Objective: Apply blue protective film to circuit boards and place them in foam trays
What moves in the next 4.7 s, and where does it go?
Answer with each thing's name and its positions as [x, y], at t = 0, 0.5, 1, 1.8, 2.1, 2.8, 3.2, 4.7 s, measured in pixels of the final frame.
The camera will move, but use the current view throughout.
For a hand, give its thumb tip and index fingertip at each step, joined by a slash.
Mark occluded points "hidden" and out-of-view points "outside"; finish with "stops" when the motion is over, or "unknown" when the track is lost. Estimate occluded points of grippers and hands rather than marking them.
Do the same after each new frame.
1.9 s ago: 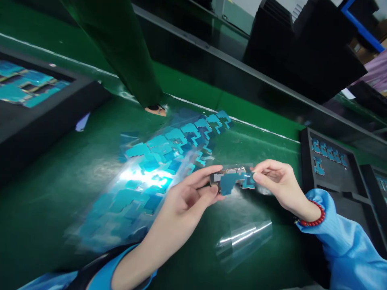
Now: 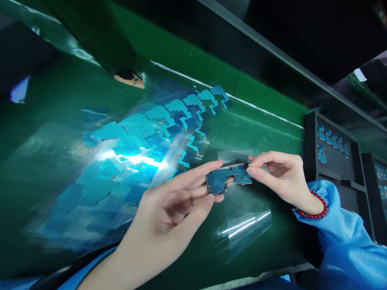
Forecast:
left hand: [217, 194]/[220, 165] [220, 188]/[222, 168] [215, 184]/[219, 166] [216, 195]/[221, 166] [217, 193]/[220, 167] [216, 194]/[221, 167] stops

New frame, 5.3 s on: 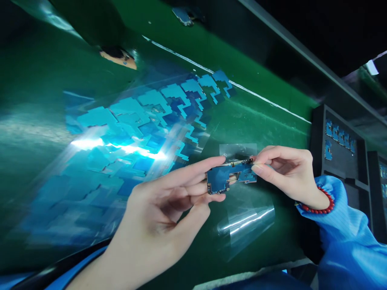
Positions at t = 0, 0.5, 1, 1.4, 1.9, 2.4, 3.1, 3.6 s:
small notched circuit board: [231, 175] [231, 175] [231, 175] [231, 174] [229, 175] [230, 176] [223, 164] [352, 161]
blue protective film piece: [230, 172] [231, 172] [231, 173] [231, 172] [229, 173] [229, 173] [224, 161] [352, 161]
left hand: [214, 192]/[223, 163] [212, 191]/[221, 161] [217, 190]/[222, 162] [224, 185]/[224, 163] [228, 179]/[223, 169] [228, 177]/[222, 167] [219, 175]/[209, 153] [224, 179]/[215, 162]
right hand: [252, 171]/[255, 170] [253, 171]/[255, 170] [253, 170]/[255, 171] [252, 171]/[253, 171] [250, 174]/[251, 175] [249, 173]/[252, 175] [245, 186]/[239, 168] [368, 150]/[359, 153]

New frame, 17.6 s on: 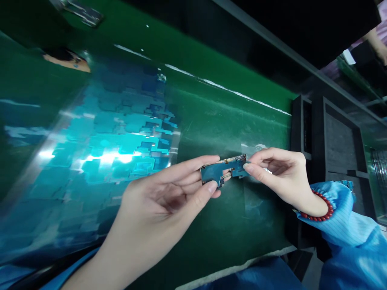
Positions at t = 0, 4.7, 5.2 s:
small notched circuit board: [224, 171] [326, 113] [329, 113]
blue protective film piece: [223, 169] [326, 113] [329, 113]
left hand: [221, 182]/[217, 162] [218, 176]/[217, 168] [187, 162]/[193, 155]
right hand: [245, 169]/[249, 167] [311, 126]/[312, 125] [283, 119]/[284, 107]

